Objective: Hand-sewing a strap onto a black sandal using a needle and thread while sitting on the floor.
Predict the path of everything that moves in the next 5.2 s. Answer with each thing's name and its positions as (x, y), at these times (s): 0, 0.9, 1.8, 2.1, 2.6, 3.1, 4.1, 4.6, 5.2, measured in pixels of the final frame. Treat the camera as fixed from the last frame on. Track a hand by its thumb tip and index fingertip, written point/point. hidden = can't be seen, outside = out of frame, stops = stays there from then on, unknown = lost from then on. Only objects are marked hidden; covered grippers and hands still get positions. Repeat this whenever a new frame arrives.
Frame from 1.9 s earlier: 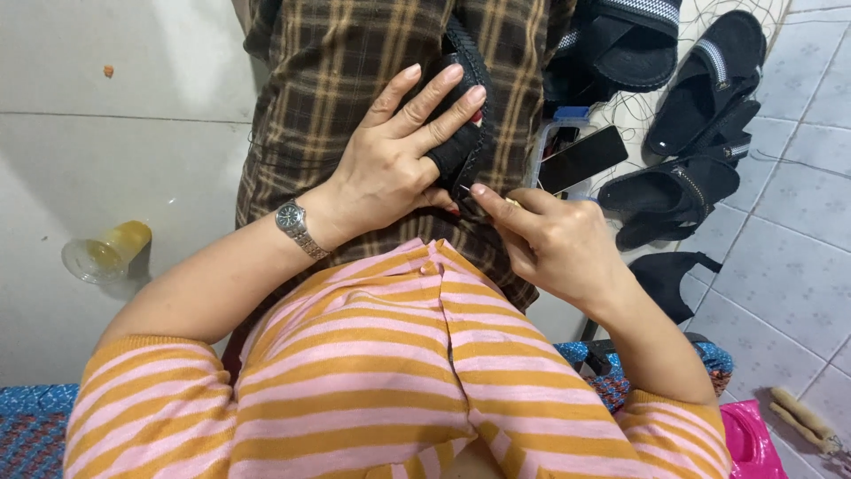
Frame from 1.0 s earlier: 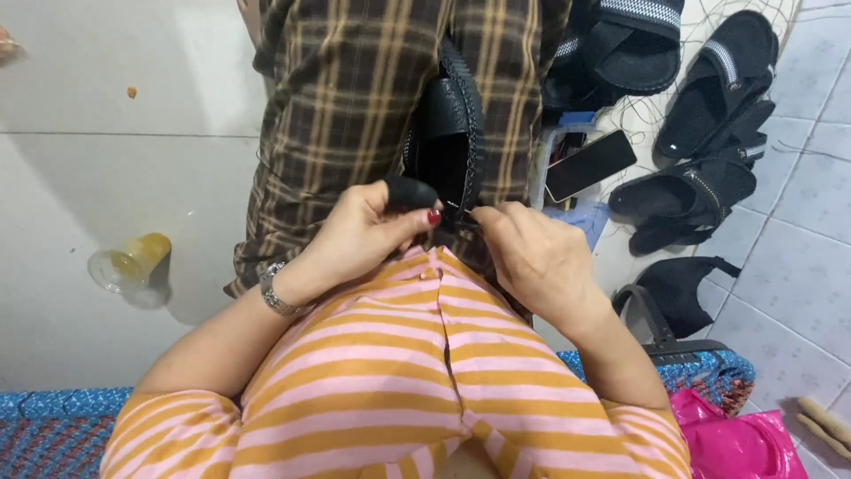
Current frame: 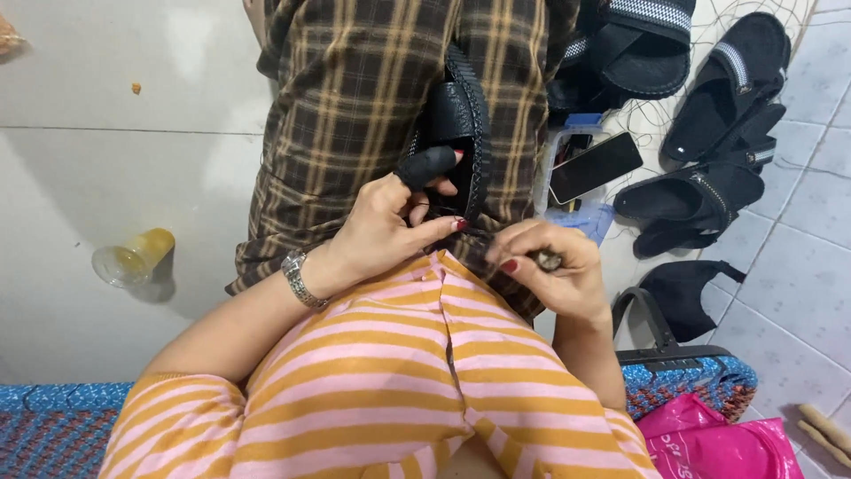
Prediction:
wooden-handled sewing awl: (539, 258) (529, 252) (507, 232) (504, 225) (530, 226) (528, 229) (505, 219) (488, 225) (531, 244)
thin dark thread: (472, 230) (444, 214) (453, 210) (448, 201) (405, 193) (443, 208) hidden hidden (471, 227)
left hand: (463, 226)/(461, 188) (396, 188)/(352, 215) (429, 177)/(403, 193) (427, 163)/(416, 181) (97, 69)/(87, 67) (453, 220)/(461, 140) (467, 210)/(447, 174) (430, 256)/(418, 240) (452, 240)/(458, 219)
right hand: (498, 258)/(505, 260) (529, 226)/(530, 223) (467, 219)/(468, 227) (462, 220)/(463, 229) (521, 247)/(489, 204) (527, 250)/(489, 198) (506, 239)/(477, 206) (495, 251)/(480, 228) (544, 263)/(502, 229)

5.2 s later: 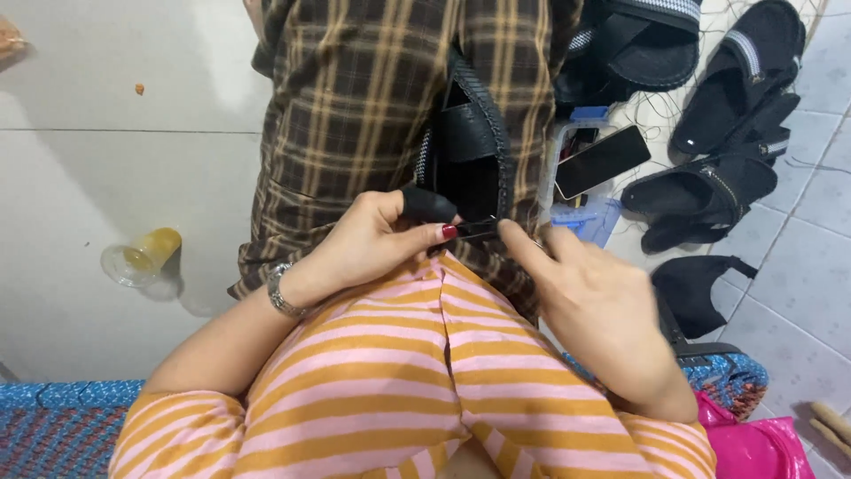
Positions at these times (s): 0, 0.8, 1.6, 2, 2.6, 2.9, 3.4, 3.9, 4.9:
black sandal with patterned strap: (467, 140) (454, 136) (448, 133) (448, 133) (448, 133) (448, 133) (436, 93) (490, 87) (486, 77)
wooden-handled sewing awl: (533, 243) (541, 265) (489, 260) (808, 257) (503, 240) (510, 217) (546, 153) (583, 142) hidden
thin dark thread: (472, 226) (473, 239) (439, 225) (428, 199) (448, 223) (452, 200) hidden hidden hidden
left hand: (452, 239)/(459, 218) (454, 227)/(454, 191) (430, 209)/(422, 219) (239, 114)/(213, 111) (426, 192)/(397, 209) (430, 167)/(404, 184) (402, 301)/(430, 224) (466, 294)/(491, 205) (390, 198)/(420, 147)
right hand: (547, 262)/(504, 228) (492, 280)/(502, 264) (466, 252)/(451, 239) (804, 222)/(773, 231) (461, 229)/(464, 237) (468, 201)/(470, 213) (506, 161)/(503, 118) (544, 149)/(545, 111) (503, 286)/(476, 259)

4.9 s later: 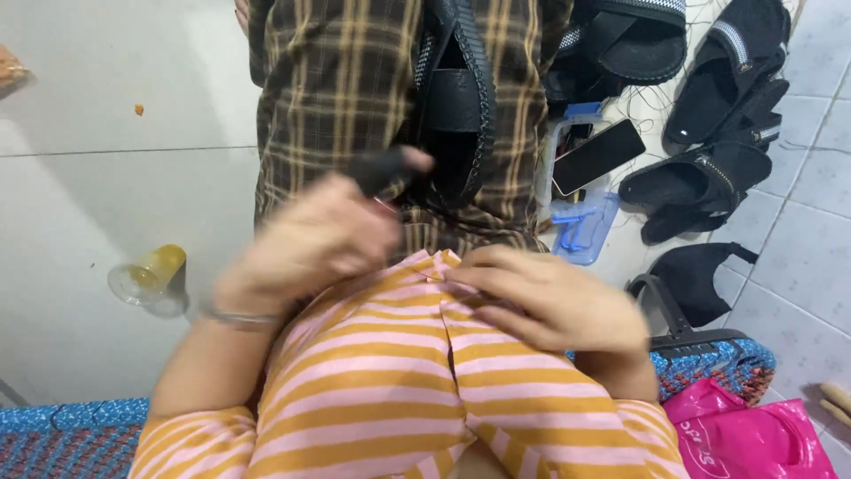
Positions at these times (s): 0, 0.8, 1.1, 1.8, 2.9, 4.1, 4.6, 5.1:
wooden-handled sewing awl: hidden (514, 221) (518, 219) (479, 214) (544, 264) hidden (795, 252) (491, 238)
thin dark thread: hidden hidden hidden hidden (477, 235) (421, 213) (437, 198) (445, 221)
left hand: (369, 219)/(396, 167) (450, 196)/(451, 133) (455, 206)/(447, 144) (448, 217)/(426, 181) (450, 219)/(457, 197) (394, 209)/(393, 216) (185, 111)/(171, 98) (424, 211)/(443, 202)
right hand: (488, 299)/(459, 273) (510, 240)/(482, 186) (510, 241)/(488, 194) (487, 230)/(480, 202) (502, 258)/(500, 243) (450, 230)/(438, 205) (776, 213)/(777, 208) (456, 225)/(456, 229)

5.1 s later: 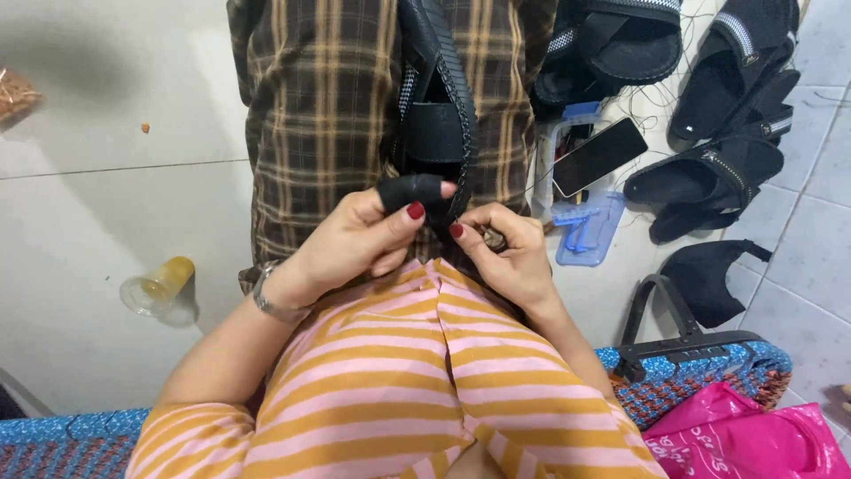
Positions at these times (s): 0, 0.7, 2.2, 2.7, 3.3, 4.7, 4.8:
black sandal with patterned strap: (436, 113) (436, 113) (445, 120) stops
wooden-handled sewing awl: (491, 238) (504, 237) (504, 218) (482, 205) (486, 222) (555, 221) (556, 218)
thin dark thread: (443, 222) (449, 216) hidden hidden (454, 214) (496, 218) (493, 216)
left hand: (421, 213)/(440, 204) (441, 199)/(397, 206) (455, 214)/(440, 150) (461, 205)/(424, 156) (430, 241)/(441, 223) (457, 206)/(452, 196) (448, 210)/(443, 200)
right hand: (455, 226)/(455, 230) (464, 229)/(461, 232) (510, 243)/(479, 208) (485, 225)/(468, 202) (490, 228)/(482, 212) (525, 218)/(528, 225) (524, 223)/(524, 226)

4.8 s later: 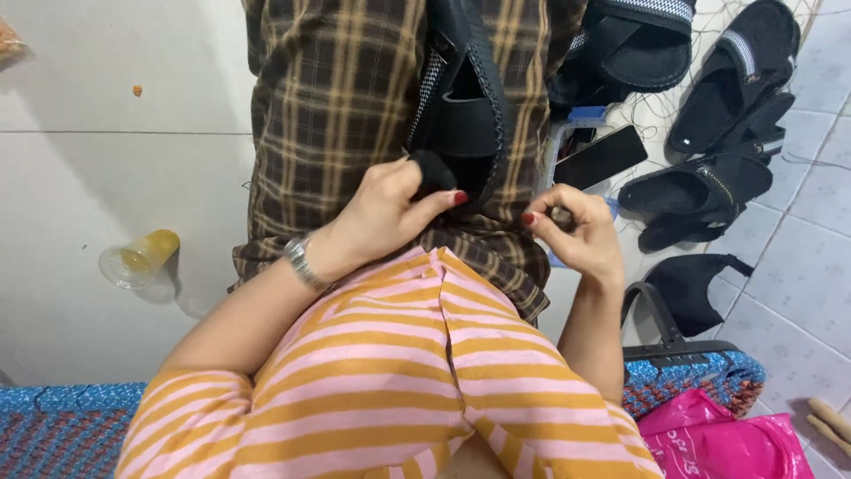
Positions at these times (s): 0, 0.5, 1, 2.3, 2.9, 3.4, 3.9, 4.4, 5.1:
wooden-handled sewing awl: (558, 216) (565, 249) (504, 235) (525, 218) (514, 212) (505, 206) (486, 207) (524, 223) (530, 247)
thin dark thread: (497, 209) (452, 201) (448, 212) (391, 184) hidden hidden hidden (472, 207) (469, 222)
left hand: (454, 200)/(449, 190) (366, 164)/(333, 205) (420, 215)/(395, 218) (218, 107)/(151, 78) (457, 200)/(450, 136) (468, 199)/(452, 117) (429, 235)/(421, 214) (449, 223)/(453, 206) (447, 206)/(455, 187)
right hand: (526, 218)/(526, 222) (554, 209)/(551, 203) (475, 223)/(479, 205) (515, 239)/(488, 198) (513, 233)/(482, 186) (500, 220)/(474, 189) (492, 223)/(490, 207) (530, 239)/(497, 209) (486, 243)/(492, 239)

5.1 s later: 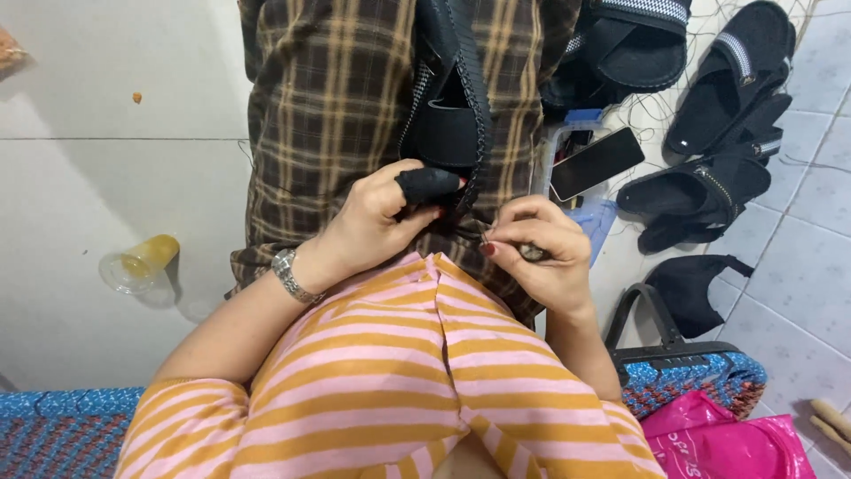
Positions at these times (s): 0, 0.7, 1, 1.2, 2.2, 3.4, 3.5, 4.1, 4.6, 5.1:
wooden-handled sewing awl: (528, 249) (539, 239) (565, 223) (514, 246) (528, 236) (517, 218) (517, 215) (516, 216) (492, 200) (477, 210)
thin dark thread: (467, 222) (476, 221) (500, 219) (448, 219) (461, 210) (396, 185) (406, 191) (419, 196) (433, 201) (448, 206)
left hand: (445, 206)/(453, 188) (458, 212)/(447, 186) (462, 206)/(451, 198) (435, 200)/(431, 201) (404, 211)/(405, 198) (139, 92)/(121, 83) (344, 162)/(246, 36) (452, 201)/(434, 169) (459, 196)/(417, 169) (421, 240)/(437, 219)
right hand: (483, 245)/(490, 240) (491, 237)/(492, 242) (530, 229)/(535, 234) (486, 245)/(474, 237) (502, 217)/(517, 180) (508, 238)/(478, 198) (507, 236)/(474, 195) (510, 240)/(485, 181) (491, 216)/(469, 183) (488, 216)/(478, 199)

